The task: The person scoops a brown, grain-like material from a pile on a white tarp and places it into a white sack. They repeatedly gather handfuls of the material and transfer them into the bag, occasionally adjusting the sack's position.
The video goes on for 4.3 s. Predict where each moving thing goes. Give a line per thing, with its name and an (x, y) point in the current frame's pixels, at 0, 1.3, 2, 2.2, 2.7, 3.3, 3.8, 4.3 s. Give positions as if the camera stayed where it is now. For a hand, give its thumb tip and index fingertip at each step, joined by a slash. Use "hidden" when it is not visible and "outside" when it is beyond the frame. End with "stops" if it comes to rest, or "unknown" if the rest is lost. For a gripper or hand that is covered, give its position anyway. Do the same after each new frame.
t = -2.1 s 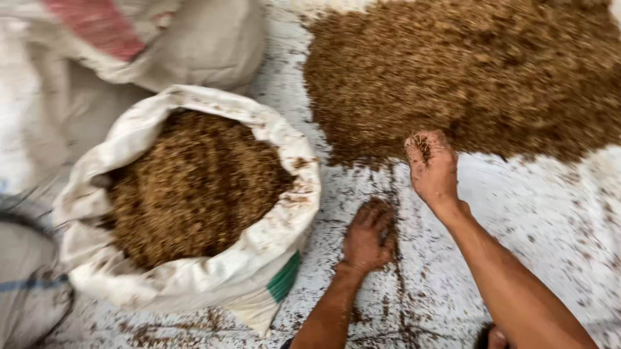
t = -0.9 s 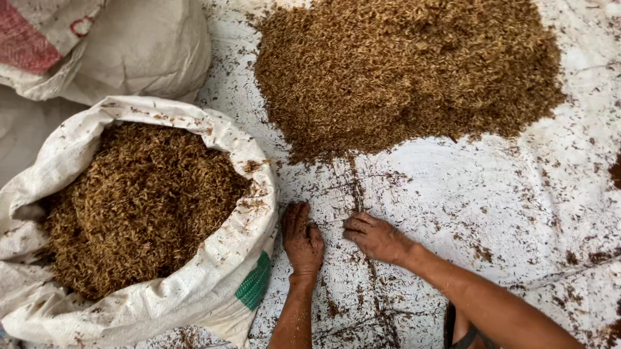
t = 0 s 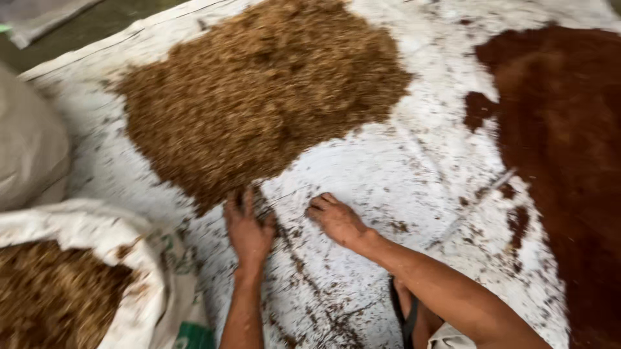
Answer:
pile of brown husks: (267, 97) (267, 97) (267, 97) (267, 97) (267, 97) (267, 97) (267, 97) (263, 79)
left hand: (271, 222)/(251, 195) outside (273, 237)/(257, 214) (271, 224)/(237, 204) (276, 187)/(256, 194) (288, 219)/(275, 212) (200, 187)/(166, 196) (164, 165)/(181, 150)
right hand: (315, 225)/(307, 221) (78, 278)/(13, 286) (537, 182)/(530, 184) (573, 205)/(591, 183) (582, 197)/(581, 200) (401, 103)/(412, 82) (255, 52)/(276, 6) (240, 121)/(240, 67)

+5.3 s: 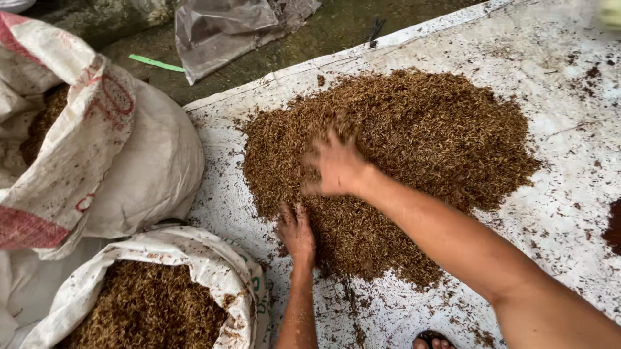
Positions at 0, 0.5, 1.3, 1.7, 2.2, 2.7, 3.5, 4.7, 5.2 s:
pile of brown husks: (388, 165) (386, 168) (348, 165) (369, 160) (406, 165) (388, 172) (351, 164) (402, 158) (408, 158)
left hand: (302, 211)/(281, 206) (390, 249)/(360, 225) (296, 229)/(275, 225) (287, 234)/(264, 231) (338, 199)/(326, 195) (309, 221)/(296, 214) (284, 242)/(263, 237) (313, 249)/(296, 247) (349, 253)/(341, 243)
right hand: (297, 204)/(306, 167) (404, 228)/(369, 214) (229, 118)/(259, 103) (265, 181)/(259, 166) (344, 201)/(320, 183) (333, 145)/(326, 137) (224, 160)/(225, 164) (278, 211)/(275, 196) (335, 235)/(335, 223)

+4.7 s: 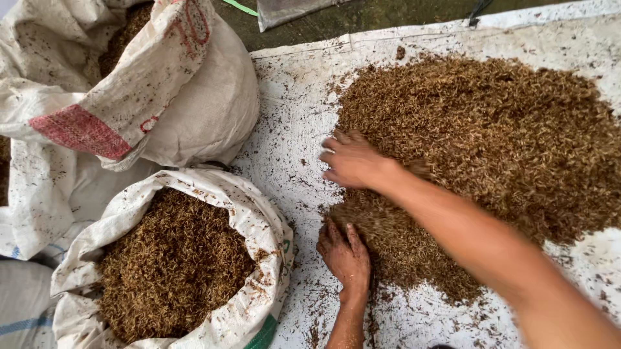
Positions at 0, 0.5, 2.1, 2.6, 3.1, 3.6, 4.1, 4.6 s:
white sack with green stripe: (175, 262) (175, 262) (175, 262) (175, 262) (175, 262) (200, 282) (183, 294) (185, 289)
pile of brown husks: (471, 160) (476, 162) (467, 170) (473, 179) (429, 186) stops
left hand: (349, 231)/(330, 223) (384, 245)/(377, 232) (438, 251)/(420, 211) (456, 256)/(470, 247) (407, 319)/(404, 292) (128, 307)/(83, 325) (99, 320)/(96, 324) (95, 332)/(81, 344)
right hand: (324, 183)/(323, 168) (373, 223)/(376, 210) (440, 215)/(447, 210) (531, 229)/(533, 224) (479, 294)/(477, 288) (224, 231)/(243, 211) (183, 230)/(193, 239) (186, 247)/(212, 253)

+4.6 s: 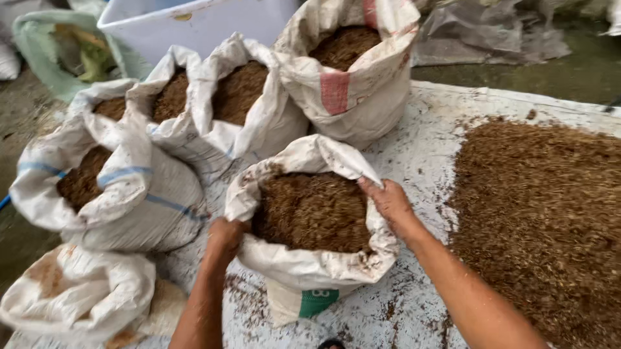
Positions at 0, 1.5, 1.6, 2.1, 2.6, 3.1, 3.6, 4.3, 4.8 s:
white sack with green stripe: (312, 228) (328, 226) (326, 228) (256, 228) (189, 209) (209, 197) stops
white sack with orange stains: (87, 296) (87, 296) (87, 296) (87, 296) (87, 296) (105, 309) (192, 275) (352, 211) (437, 229)
pile of brown husks: (543, 228) (543, 228) (543, 228) (543, 228) (543, 228) (543, 228) (543, 228) (606, 228) (595, 222)
left hand: (255, 228)/(235, 235) (271, 208)/(260, 207) (273, 203)/(258, 206) (159, 216)/(171, 217) (87, 201)/(89, 216) (171, 284)/(175, 290) unknown
right hand: (361, 187)/(366, 201) (367, 207)/(387, 218) (366, 219)/(382, 228) (311, 200)/(315, 200) (202, 140)/(213, 145) (413, 220)/(419, 220) (384, 299)/(378, 282) (476, 180)/(496, 165) (452, 254)/(476, 227)

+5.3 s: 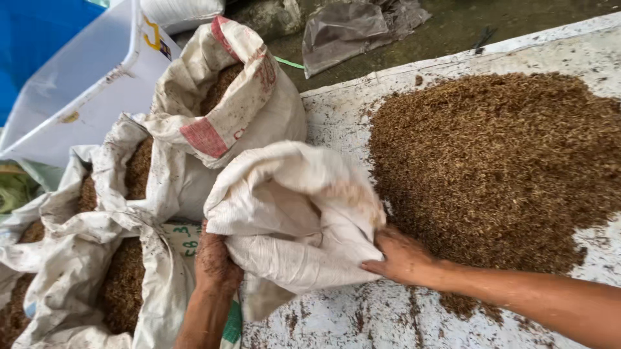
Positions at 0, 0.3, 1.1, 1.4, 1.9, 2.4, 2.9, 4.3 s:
white sack with orange stains: (294, 221) (314, 242) (346, 303) (340, 305) (324, 290) (320, 256) (311, 254) (343, 220)
left hand: (222, 220)/(242, 207) (315, 291)/(306, 246) (310, 317)/(310, 306) (279, 324)/(290, 295) (282, 258)/(279, 248) (276, 255)/(244, 234) (316, 303)/(293, 270) (315, 217)/(303, 220)
right hand: (362, 272)/(369, 251) (374, 259)/(361, 228) (369, 290)/(347, 248) (354, 248)/(355, 261) (320, 282)/(328, 211) (355, 212)/(354, 202) (362, 213)/(366, 185) (385, 247)/(390, 244)

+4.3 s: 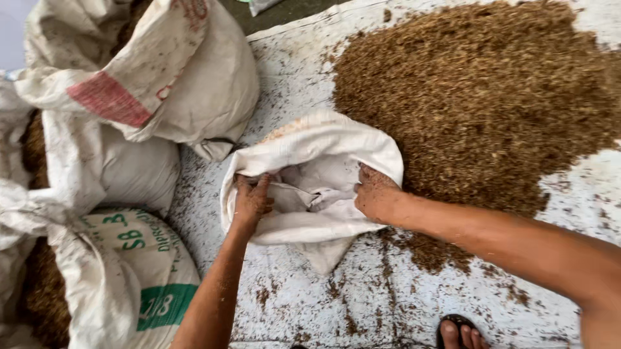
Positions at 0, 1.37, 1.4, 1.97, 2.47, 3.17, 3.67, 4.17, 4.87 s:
pile of brown husks: (471, 111) (497, 97) (491, 93) (474, 108) (474, 113) (476, 111) (497, 108) (484, 98) (486, 101)
left hand: (280, 185)/(266, 189) (432, 163)/(414, 172) (426, 163)/(415, 174) (455, 153)/(402, 164) (468, 151)/(424, 160) (377, 133)/(324, 148) (355, 187)/(316, 191) (427, 127)/(408, 126) (438, 174)/(396, 174)
right hand: (360, 211)/(364, 207) (440, 199)/(435, 165) (440, 201)/(434, 167) (507, 156)/(536, 141) (504, 169)/(492, 153) (383, 150)/(395, 151) (397, 191)/(397, 170) (435, 164)/(429, 136) (526, 164)/(555, 166)

